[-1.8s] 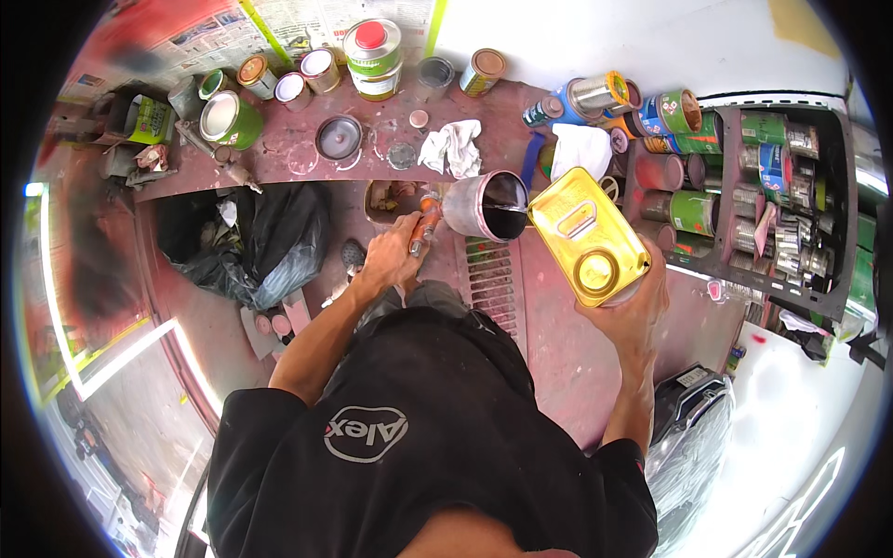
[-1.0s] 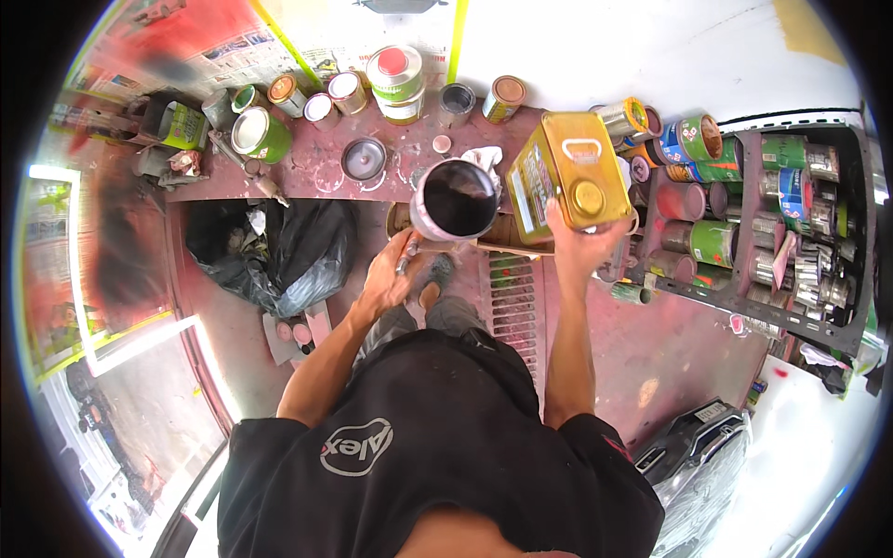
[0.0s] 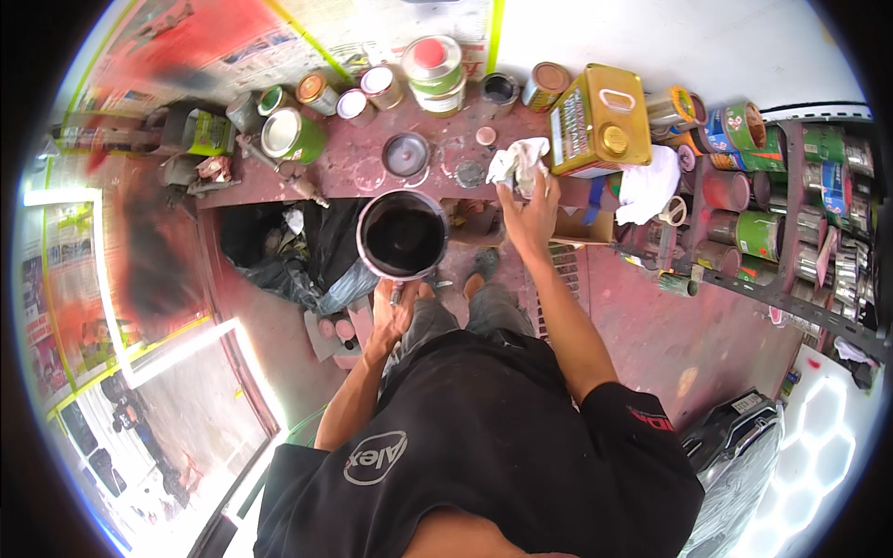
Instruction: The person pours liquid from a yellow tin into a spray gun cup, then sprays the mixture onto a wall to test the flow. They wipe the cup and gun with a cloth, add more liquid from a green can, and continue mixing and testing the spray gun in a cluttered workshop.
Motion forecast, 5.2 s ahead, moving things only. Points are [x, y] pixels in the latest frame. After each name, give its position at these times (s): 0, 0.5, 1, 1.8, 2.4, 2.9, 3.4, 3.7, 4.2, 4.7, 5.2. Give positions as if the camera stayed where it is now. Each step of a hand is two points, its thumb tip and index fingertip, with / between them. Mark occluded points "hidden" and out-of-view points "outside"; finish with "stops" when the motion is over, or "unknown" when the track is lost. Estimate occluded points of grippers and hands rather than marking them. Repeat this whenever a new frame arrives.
spray gun with metal cup: [400, 248] [434, 244] [456, 254] [447, 241] [420, 256] [448, 265] [438, 266] [437, 264] [433, 274] [435, 275] [418, 271]
crumpled white rag: [518, 163] [518, 226] [519, 268] [488, 298] [520, 145] stops
left hand: [416, 283]/[417, 274] [410, 275]/[400, 246] [423, 285]/[413, 247] [417, 268]/[404, 239] [398, 280]/[395, 262] [412, 284]/[416, 258] [404, 271]/[409, 255] [400, 274]/[404, 249] [396, 279]/[401, 249] [402, 274]/[406, 247] [419, 286]/[425, 274]
right hand: [508, 186]/[550, 165] [524, 217]/[527, 209] [511, 270]/[528, 275] [488, 273]/[476, 283] [543, 241]/[579, 230] [505, 428]/[515, 429] [526, 403]/[525, 407] [526, 400]/[531, 401] [518, 413]/[532, 412] [509, 420]/[519, 421] [516, 416]/[528, 414]

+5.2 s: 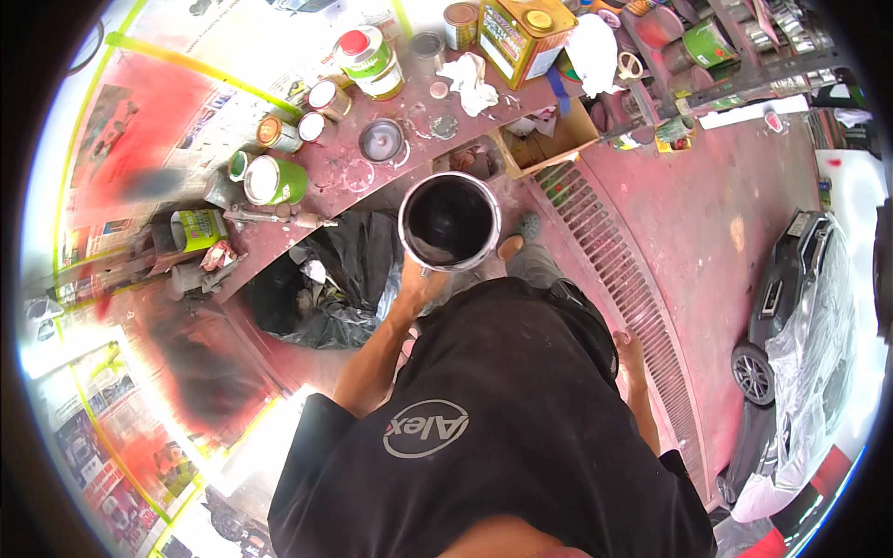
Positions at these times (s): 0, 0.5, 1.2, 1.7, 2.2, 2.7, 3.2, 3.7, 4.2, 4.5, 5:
spray gun with metal cup: [446, 230] [427, 222] [443, 208] [315, 242] [139, 305] [133, 269] [129, 262] [128, 260] [140, 255] stops
left hand: [455, 243]/[455, 229] [452, 249]/[458, 242] [431, 244]/[435, 234] [366, 261]/[352, 246] [144, 286]/[160, 282] [136, 254]/[157, 259] [135, 247]/[153, 251] [132, 245]/[150, 251] [139, 241]/[160, 236] [142, 247]/[161, 244] [143, 253]/[160, 248]
right hand: [611, 332]/[620, 326] [611, 321]/[623, 314] [609, 313]/[611, 311] [627, 215]/[631, 205] [609, 224]/[609, 220] [589, 254]/[589, 252] [583, 259]/[586, 253] [576, 265]/[577, 263] [437, 131]/[437, 110] [178, 98]/[153, 89] [141, 104]/[110, 85]

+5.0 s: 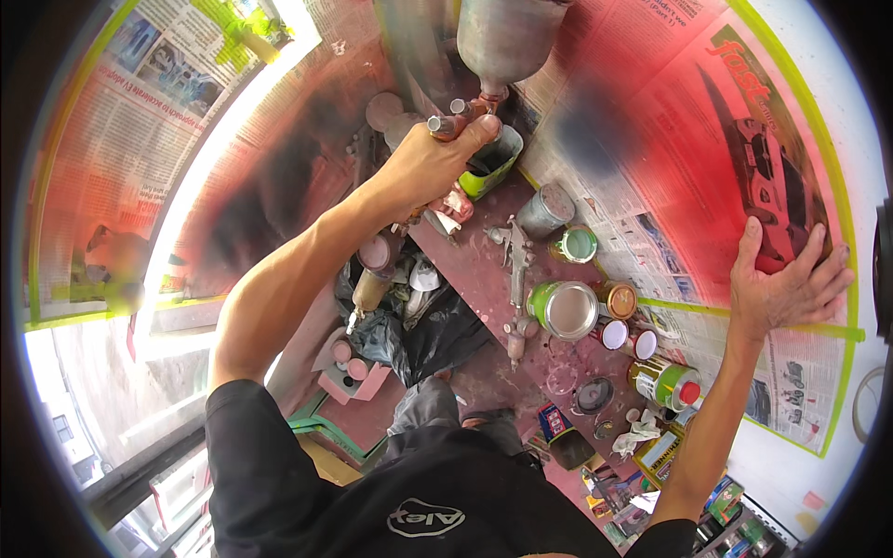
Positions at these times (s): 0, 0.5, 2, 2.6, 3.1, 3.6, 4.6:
spray gun with metal cup: [488, 92] [489, 94] [471, 118] [469, 116] [470, 120] [476, 111] [480, 112]
left hand: [491, 122]/[485, 136] [492, 118]/[480, 145] [482, 140]/[468, 162] [481, 141]/[463, 135] [485, 146]/[465, 164] [482, 148]/[478, 153] [485, 154]/[475, 177]
right hand: [751, 216]/[817, 217] [751, 221]/[817, 222] [754, 215]/[805, 209] [753, 214]/[802, 208] [754, 216]/[802, 206] [756, 225]/[806, 217] [756, 224]/[806, 217]

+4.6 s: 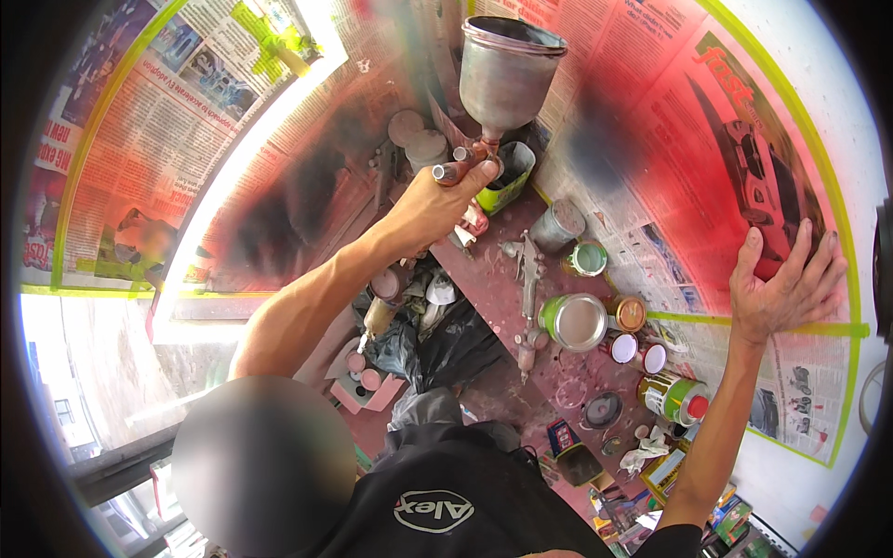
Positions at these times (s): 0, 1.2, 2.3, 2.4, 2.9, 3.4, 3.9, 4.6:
spray gun with metal cup: [491, 128] [411, 123] [463, 114] [460, 120] [473, 134] [431, 363] [471, 406] [594, 466]
yellow rectangular tin: [666, 472] [666, 472] [666, 472] [666, 472] [666, 472] [666, 472] [666, 472] [693, 508]
left hand: [495, 167]/[487, 189] [370, 176]/[351, 143] [399, 132]/[405, 97] [401, 136]/[408, 98] [434, 201]/[414, 175] [431, 382]/[436, 375] [477, 428]/[479, 417] [564, 489]/[566, 474]
right hand: [756, 227]/[804, 216] [760, 222]/[803, 208] [757, 212]/[801, 200] [751, 210]/[796, 194] [765, 204]/[801, 190] [742, 389]/[777, 366] [645, 535]/[649, 537] [677, 494]/[692, 503]

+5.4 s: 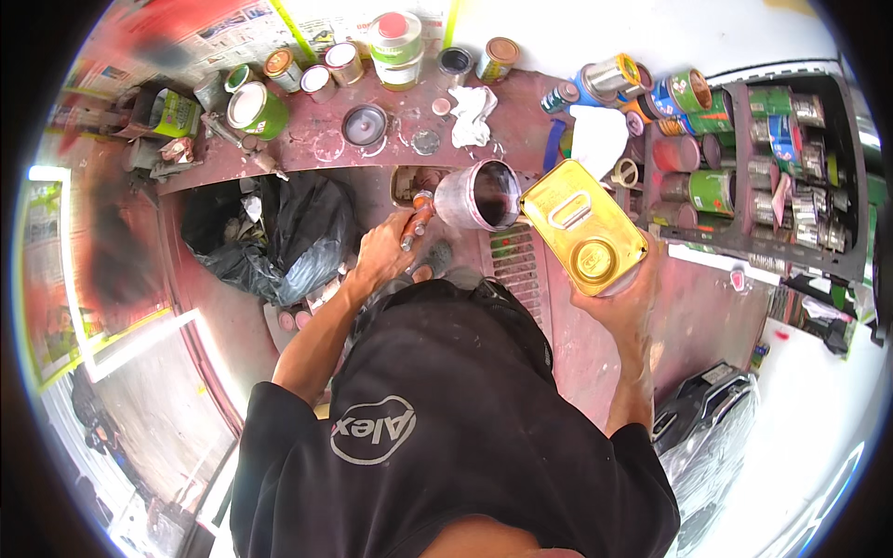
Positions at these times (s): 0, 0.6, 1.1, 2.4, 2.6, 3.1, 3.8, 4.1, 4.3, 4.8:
spray gun with metal cup: [453, 204] [475, 234] [477, 233] [249, 270] [250, 267] [280, 239] [323, 211] [331, 217] [327, 210] [312, 192]
yellow rectangular tin: [583, 227] [582, 271] [585, 269] [554, 109] [563, 116] stops
round gray spray cup lid: [364, 126] [364, 126] [364, 126] [364, 126] [364, 126] [348, 110] [299, 175] [313, 189] [312, 177] [308, 152]
left hand: [421, 232]/[415, 214] [438, 252]/[433, 232] [441, 254]/[437, 235] [277, 285]/[282, 288] [273, 280]/[278, 290] [284, 268]/[284, 261] [309, 236]/[307, 216] [314, 241]/[316, 220] [310, 237]/[311, 220] [295, 225]/[290, 210]
right hand: [579, 283]/[638, 228] [579, 318]/[636, 271] [580, 318]/[636, 274] [543, 124]/[590, 136] [484, 157]/[523, 161] [333, 131]/[351, 89] [312, 214]/[283, 139] [327, 225]/[290, 161] [311, 211]/[294, 147] [288, 165]/[319, 117]

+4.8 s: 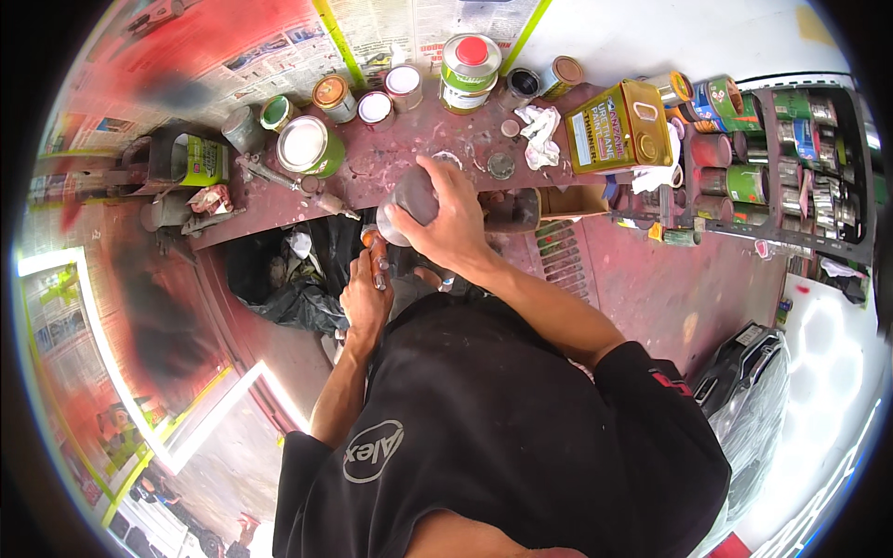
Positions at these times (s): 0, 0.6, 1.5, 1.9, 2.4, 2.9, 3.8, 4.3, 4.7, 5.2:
spray gun with metal cup: [392, 230] [381, 241] [326, 311] [342, 324] [344, 322] [340, 304] [331, 276] [355, 253] [353, 262] [335, 287]
round gray spray cup lid: [416, 199] [399, 217] [313, 289] [330, 304] [333, 302] [329, 283] [312, 253] [335, 226] [331, 237] [305, 266]
small can of dark paint: [522, 86] [522, 86] [522, 86] [522, 86] [522, 86] [521, 86] [685, 111] [763, 177] [791, 120] [778, 101]
small yellow can lid with gray underside: [501, 165] [501, 165] [526, 75] [520, 80] [517, 76] [518, 79] [658, 98] [757, 166] [793, 111] [785, 92]
left hand: [381, 267]/[370, 252] [368, 278]/[362, 265] [354, 328]/[351, 321] [371, 340]/[362, 329] [369, 338]/[367, 332] [368, 320]/[367, 317] [364, 307]/[358, 298] [387, 288]/[381, 280] [383, 298]/[376, 290] [366, 316]/[357, 306]
right hand: [393, 215]/[420, 160] [407, 193]/[423, 161] [518, 88]/[537, 79] [514, 94]/[525, 86] [506, 102]/[512, 79] [507, 107]/[516, 80] [633, 111]/[678, 85] [745, 166]/[771, 170] [781, 113]/[805, 117] [774, 95]/[800, 99]

